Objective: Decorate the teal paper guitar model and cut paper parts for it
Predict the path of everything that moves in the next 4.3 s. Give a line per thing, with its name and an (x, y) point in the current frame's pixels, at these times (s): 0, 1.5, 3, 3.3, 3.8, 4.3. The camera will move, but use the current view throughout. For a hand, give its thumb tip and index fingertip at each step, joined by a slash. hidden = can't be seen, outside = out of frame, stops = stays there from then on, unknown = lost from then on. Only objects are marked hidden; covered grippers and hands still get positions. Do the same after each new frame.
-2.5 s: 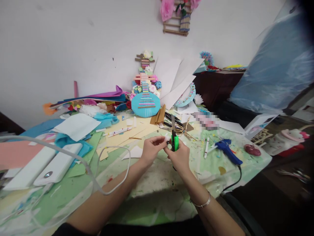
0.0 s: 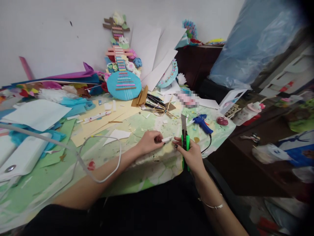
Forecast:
green utility knife: (185, 144) (180, 152) (178, 152) stops
right hand: (176, 145)/(177, 139) (179, 153)/(177, 158) (177, 152)/(175, 158) (177, 152)/(175, 159) unknown

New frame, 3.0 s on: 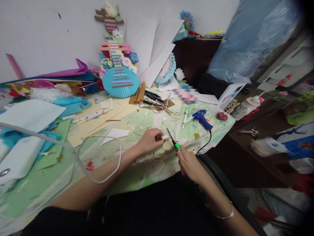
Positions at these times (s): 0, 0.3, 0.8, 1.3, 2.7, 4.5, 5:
green utility knife: (179, 149) (179, 148) (178, 148) (178, 147) (181, 154) (180, 155) (180, 157)
small white foam piece: (166, 137) (166, 137) (166, 137) (166, 136) (168, 141) (170, 142) (171, 143)
left hand: (163, 140)/(163, 140) (163, 140)/(163, 140) (163, 139)/(167, 138) (164, 139)/(167, 140) (166, 144)/(170, 144) (167, 145)/(170, 146) (167, 146)/(170, 147)

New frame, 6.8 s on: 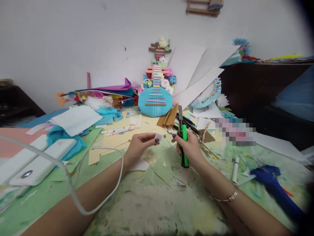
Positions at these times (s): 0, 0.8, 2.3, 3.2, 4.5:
green utility knife: (184, 138) (165, 151) (165, 160) stops
small white foam piece: (158, 137) (157, 135) hidden (152, 135) hidden
left hand: (159, 140)/(160, 136) (158, 139)/(158, 137) (144, 136)/(145, 131) (161, 142)/(164, 142) (145, 136)/(144, 135)
right hand: (173, 136)/(176, 137) (168, 144)/(167, 144) (209, 120)/(207, 113) (182, 131)/(162, 135) (154, 163)/(147, 168)

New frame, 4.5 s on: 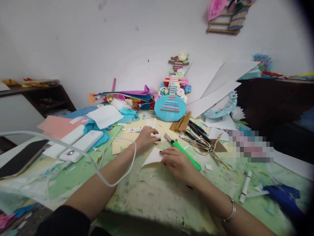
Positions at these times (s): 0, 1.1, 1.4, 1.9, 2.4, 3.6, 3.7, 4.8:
triangular white foam sheet: (155, 157) (177, 136) (176, 137) (172, 140) (172, 142) (172, 146) (172, 145) (161, 136)
left hand: (159, 137)/(158, 136) (173, 141)/(171, 143) (169, 136)/(167, 136) (167, 133)/(164, 132) (171, 138)/(168, 135) (176, 148)/(172, 137) (175, 147)/(171, 134) (168, 149)/(161, 131)
right hand: (167, 161)/(161, 164) (180, 143)/(184, 142) (177, 147)/(180, 150) (172, 150)/(175, 149) (171, 151)/(173, 150) (174, 155)/(177, 152) (175, 153)/(179, 151) (182, 149)/(183, 151)

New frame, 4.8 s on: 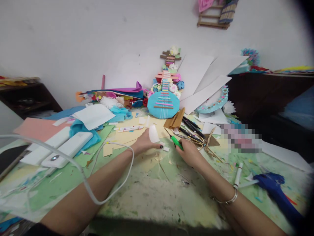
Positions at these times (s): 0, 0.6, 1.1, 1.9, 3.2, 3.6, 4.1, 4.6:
green utility knife: (179, 144) (178, 139) (176, 140) (170, 143) (168, 145) stops
triangular white foam sheet: (154, 134) (147, 126) (149, 127) (157, 138) stops
left hand: (163, 146)/(155, 129) (147, 135)/(147, 133) (151, 129)/(149, 129) (154, 135)/(152, 140) (156, 138)/(152, 140) stops
right hand: (177, 146)/(178, 147) (175, 141)/(176, 144) (172, 140)/(171, 142) (170, 149)/(169, 143) (171, 151)/(163, 134) stops

